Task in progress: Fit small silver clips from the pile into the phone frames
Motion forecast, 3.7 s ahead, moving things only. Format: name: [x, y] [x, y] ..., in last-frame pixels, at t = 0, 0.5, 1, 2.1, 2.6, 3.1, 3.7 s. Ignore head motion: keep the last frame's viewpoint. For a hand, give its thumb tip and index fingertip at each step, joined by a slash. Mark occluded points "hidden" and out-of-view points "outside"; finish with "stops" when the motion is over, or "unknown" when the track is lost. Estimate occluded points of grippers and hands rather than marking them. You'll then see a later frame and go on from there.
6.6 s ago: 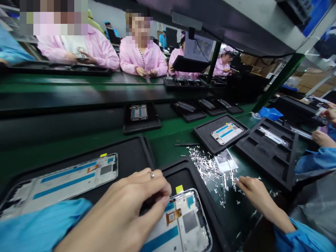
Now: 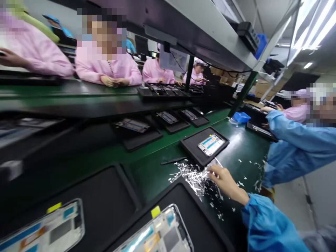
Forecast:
small silver clip: hidden [205, 183] [223, 182] [224, 191] [170, 225] [180, 215] [178, 214]
right hand: [204, 172]/[206, 172] [201, 180]/[202, 179] [225, 176]/[224, 181] [227, 185]/[225, 195] [235, 178]/[232, 184] [208, 223]/[197, 233] [201, 225]/[188, 236]

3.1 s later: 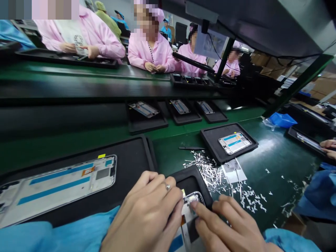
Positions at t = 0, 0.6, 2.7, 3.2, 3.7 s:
right hand: [215, 226]/[200, 229] [207, 226]/[190, 226] [205, 219]/[192, 224] [198, 220]/[186, 227] [190, 217]/[184, 225]

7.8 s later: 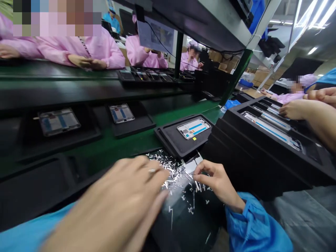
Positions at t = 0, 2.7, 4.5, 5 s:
small silver clip: [192, 176] [103, 227] hidden hidden
left hand: [161, 189]/[167, 176] [87, 227]/[93, 239] unknown
right hand: [192, 175]/[196, 178] [132, 238]/outside unknown

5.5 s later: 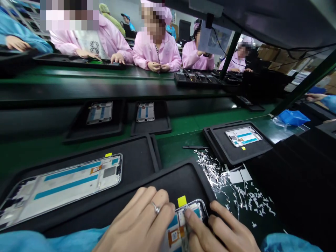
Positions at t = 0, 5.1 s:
right hand: [201, 232]/[191, 233] [228, 180]/[229, 178]

